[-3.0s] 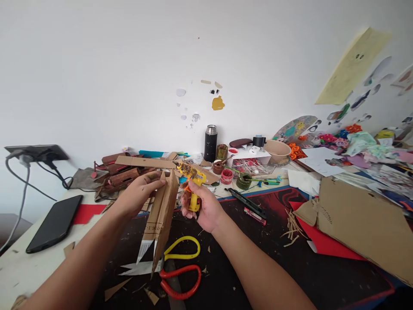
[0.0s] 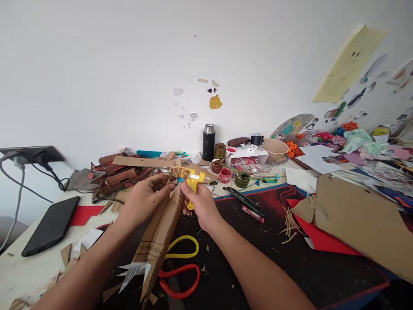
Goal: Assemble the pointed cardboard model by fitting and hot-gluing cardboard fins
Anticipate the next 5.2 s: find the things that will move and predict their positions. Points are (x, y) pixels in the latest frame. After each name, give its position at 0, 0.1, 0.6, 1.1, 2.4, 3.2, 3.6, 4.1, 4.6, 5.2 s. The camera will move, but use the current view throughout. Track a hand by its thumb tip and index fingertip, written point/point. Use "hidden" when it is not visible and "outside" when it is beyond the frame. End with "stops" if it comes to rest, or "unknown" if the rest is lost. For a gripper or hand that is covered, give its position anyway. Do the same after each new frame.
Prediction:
pointed cardboard model: (159, 234) (154, 239) (162, 227) (138, 219) (129, 218) (129, 218) (133, 221) stops
left hand: (178, 183)/(175, 183) (179, 183)/(176, 185) (180, 198)/(178, 201) (162, 193)/(165, 187) (156, 185)/(163, 186) (158, 186)/(166, 187) (159, 187)/(167, 185) (160, 186)/(164, 193) stops
right hand: (181, 181)/(183, 190) (177, 185)/(181, 191) (184, 179)/(191, 186) (195, 173)/(190, 188) (195, 176)/(181, 196) (188, 177)/(194, 202) (183, 180)/(187, 200) (182, 184)/(188, 205) stops

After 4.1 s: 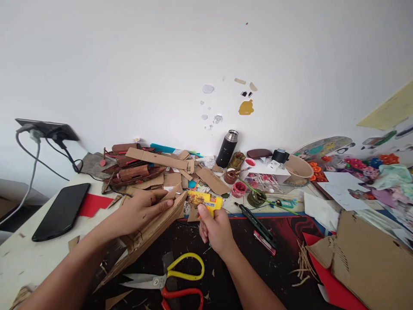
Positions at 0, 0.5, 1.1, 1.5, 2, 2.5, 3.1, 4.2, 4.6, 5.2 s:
yellow hot glue gun: (206, 201) (206, 201) (208, 200) (208, 199) (209, 198) (210, 198) (210, 197) (211, 196) stops
left hand: (176, 202)/(176, 203) (176, 203)/(176, 204) (178, 202)/(177, 206) (178, 203)/(176, 207) (178, 203)/(173, 211) (178, 204)/(175, 210) stops
right hand: (200, 204)/(200, 224) (198, 204)/(200, 223) (198, 202)/(201, 222) (199, 202)/(203, 223) (202, 200)/(206, 223) (204, 199)/(204, 219) (204, 198)/(208, 223) stops

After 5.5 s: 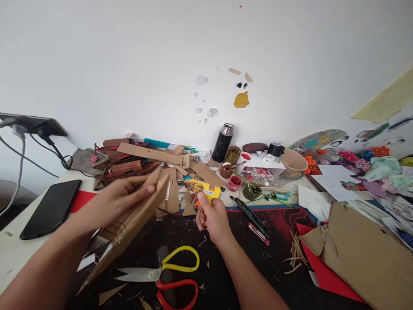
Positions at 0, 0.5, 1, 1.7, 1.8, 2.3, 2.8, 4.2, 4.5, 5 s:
pointed cardboard model: (127, 224) (104, 208) (118, 215) (134, 221) (137, 222) (140, 232) (143, 237) (157, 231) (155, 232) (154, 236)
yellow hot glue gun: (205, 190) (162, 229) (148, 232) (166, 234) stops
left hand: (157, 188)/(162, 185) (124, 164)/(132, 163) (141, 171)/(149, 173) (154, 181)/(161, 181) (158, 183)/(163, 183) (166, 192)/(166, 199) (171, 198)/(172, 203) (167, 196)/(168, 188) (166, 197)/(168, 189) (167, 199)/(173, 192)
right hand: (199, 192)/(202, 215) (154, 241)/(168, 247) (143, 248)/(155, 247) (166, 206)/(170, 202) (166, 203)/(170, 200) (168, 200)/(171, 200) (174, 199)/(176, 203) (174, 193)/(178, 200) (174, 194)/(178, 202) (175, 196)/(178, 204)

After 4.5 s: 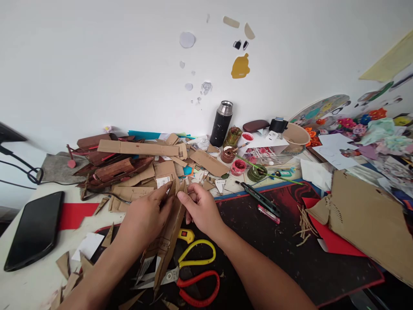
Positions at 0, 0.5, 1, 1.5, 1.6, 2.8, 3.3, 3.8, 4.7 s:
pointed cardboard model: (165, 235) (165, 239) (164, 241) (162, 243) (162, 243) (158, 239) (156, 246) (154, 249) (151, 252)
left hand: (169, 196)/(169, 185) (171, 197)/(175, 187) (173, 197)/(177, 192) (174, 196)/(179, 196) (173, 196)/(179, 195) (167, 194)/(169, 188) (169, 197)/(173, 192) (172, 198)/(175, 201) (172, 202)/(174, 204)

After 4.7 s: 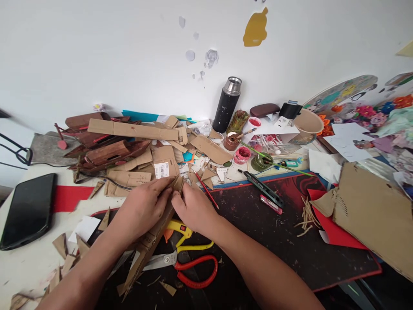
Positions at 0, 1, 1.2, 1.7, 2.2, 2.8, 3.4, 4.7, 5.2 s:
left hand: (170, 189)/(172, 191) (172, 190)/(175, 194) (172, 190)/(177, 191) (173, 191)/(179, 188) (173, 191)/(177, 195) (173, 191)/(180, 186) stops

